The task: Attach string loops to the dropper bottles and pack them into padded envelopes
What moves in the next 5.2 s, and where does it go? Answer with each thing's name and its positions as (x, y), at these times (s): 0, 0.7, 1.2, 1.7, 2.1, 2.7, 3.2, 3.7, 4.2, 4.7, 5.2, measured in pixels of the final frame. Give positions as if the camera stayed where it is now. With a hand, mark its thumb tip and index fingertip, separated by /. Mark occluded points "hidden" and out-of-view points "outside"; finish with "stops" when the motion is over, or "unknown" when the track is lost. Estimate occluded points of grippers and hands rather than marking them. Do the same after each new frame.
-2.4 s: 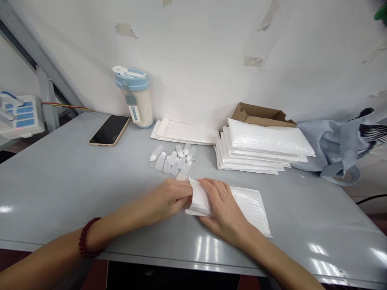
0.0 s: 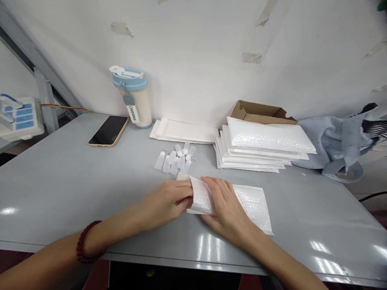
white padded envelope: (230, 205) (230, 200) (231, 204) (235, 205) (235, 204) (236, 205) (266, 197) (263, 189) stops
left hand: (192, 197)/(193, 208) (184, 175)/(176, 184) (190, 191)/(175, 200) (195, 199)/(191, 203) (196, 212)/(189, 215) (193, 212)/(194, 211) (218, 189)/(210, 200) (233, 184)/(226, 192) (232, 185)/(221, 193) (185, 136)/(184, 137) (181, 134)/(179, 139)
right hand: (203, 206)/(199, 181) (208, 203)/(206, 175) (201, 202)/(198, 201) (208, 197)/(197, 191) (205, 200)/(192, 190) (206, 199)/(194, 188) (275, 216)/(255, 203) (249, 186)/(246, 195) (242, 190)/(242, 200) (239, 187)/(241, 198) (236, 187)/(238, 197)

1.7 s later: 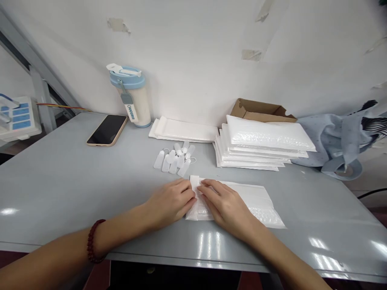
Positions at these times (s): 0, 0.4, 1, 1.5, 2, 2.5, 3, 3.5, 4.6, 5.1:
white padded envelope: (235, 203) (234, 202) (235, 203) (264, 195) (262, 188) (261, 186) stops
white padded envelope: (190, 129) (190, 129) (190, 129) (190, 129) (190, 129) (190, 129) (189, 130) (188, 129) (227, 181) (217, 192)
left hand: (194, 198)/(190, 202) (195, 211)/(188, 214) (192, 210)/(193, 210) (218, 188)/(210, 198) (232, 183)/(226, 190) (232, 183)/(221, 192) (184, 134)/(183, 136) (180, 133)/(178, 137) (177, 180)/(185, 181) (202, 209)/(210, 200)
right hand: (207, 195)/(196, 190) (204, 199)/(192, 189) (206, 198)/(194, 187) (274, 214)/(254, 202) (248, 184)/(245, 193) (241, 188)/(241, 198) (239, 186)/(240, 197) (235, 185)/(237, 195) (275, 156)/(260, 163) (214, 221)/(213, 173)

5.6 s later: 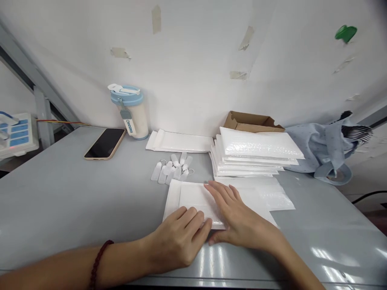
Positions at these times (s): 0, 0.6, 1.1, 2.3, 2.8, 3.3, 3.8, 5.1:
white padded envelope: (218, 207) (226, 208) (228, 205) (231, 202) (230, 202) (227, 204) (230, 204) (227, 209)
small dropper bottle with string loop: (169, 167) (169, 167) (169, 167) (160, 159) (181, 190) (184, 186) (189, 196) hidden
left hand: (205, 230)/(210, 220) (199, 214)/(198, 204) (197, 208)/(201, 196) (154, 160)/(157, 156) (189, 201)/(192, 185) (185, 189)/(184, 190) (187, 201)/(188, 193) (184, 200)/(192, 210)
right hand: (207, 242)/(203, 187) (215, 223)/(204, 187) (212, 217)/(203, 184) (215, 204)/(206, 183) (214, 207)/(203, 187) (211, 212)/(199, 192) (212, 208)/(204, 186) (208, 213)/(199, 191)

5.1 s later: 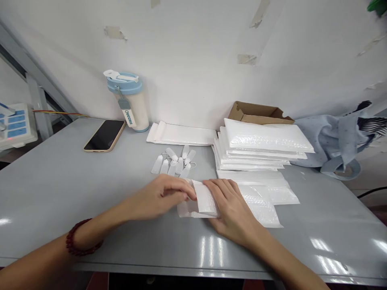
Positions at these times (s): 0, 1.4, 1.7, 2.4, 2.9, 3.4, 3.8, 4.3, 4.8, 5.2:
small dropper bottle with string loop: (157, 164) (191, 197) hidden hidden hidden hidden hidden hidden hidden hidden
small dropper bottle with string loop: (164, 168) (164, 168) (164, 168) (164, 168) (164, 168) (161, 169) (169, 171) (188, 194) hidden hidden
left hand: (187, 193)/(194, 204) (196, 202)/(198, 201) (193, 204)/(194, 212) (193, 205)/(193, 217) (181, 182)/(188, 186) (163, 164)/(160, 156) (169, 165)/(168, 162) (189, 197)/(191, 197) (192, 206)/(189, 221) (190, 210)/(188, 225)
right hand: (211, 206)/(201, 184) (214, 203)/(206, 175) (211, 208)/(202, 180) (212, 209)/(200, 182) (211, 206)/(202, 179) (213, 207)/(204, 179) (214, 204)/(206, 177) (210, 205)/(203, 179) (207, 215)/(197, 187) (207, 214)/(196, 188)

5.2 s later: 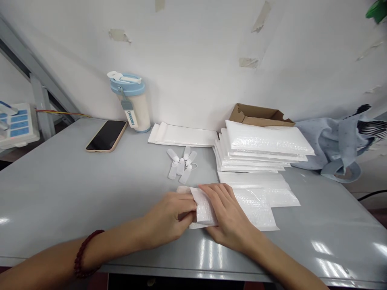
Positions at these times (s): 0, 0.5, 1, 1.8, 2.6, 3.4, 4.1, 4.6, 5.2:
white padded envelope: (229, 208) (229, 207) (229, 208) (231, 207) (235, 208) (235, 206) (245, 200) (266, 183) (265, 183)
left hand: (192, 211)/(190, 226) (192, 217)/(190, 228) (191, 202)/(196, 214) (183, 199)/(172, 206) (190, 206)/(189, 214) (194, 234)/(201, 219) (193, 196)/(202, 196) (238, 183)/(232, 189) (234, 180)/(222, 189)
right hand: (209, 216)/(198, 189) (209, 216)/(197, 189) (205, 216)/(196, 188) (199, 209)/(193, 204) (201, 217)/(189, 196) (201, 217)/(189, 195) (215, 217)/(214, 196) (243, 215)/(233, 212) (227, 190)/(223, 185)

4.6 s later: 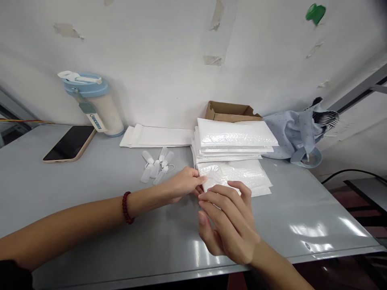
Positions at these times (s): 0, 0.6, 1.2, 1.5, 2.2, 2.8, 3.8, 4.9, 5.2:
white padded envelope: (233, 177) (235, 177) (237, 181) (239, 181) (236, 185) stops
white padded envelope: (162, 137) (162, 137) (162, 137) (162, 137) (162, 136) (161, 133) (136, 200) (155, 228) (173, 231)
left hand: (210, 179)/(203, 186) (205, 177)/(195, 187) (204, 175)/(199, 185) (202, 174)/(199, 185) (158, 142)/(158, 142) (148, 133)/(152, 137) unknown
right hand: (203, 212)/(196, 210) (198, 188)/(195, 184) (202, 183)/(204, 183) (200, 183)/(203, 182) (195, 184)/(196, 176) (195, 184)/(196, 176) (183, 207)/(176, 214) (157, 262)/(156, 214) (164, 236)/(160, 202)

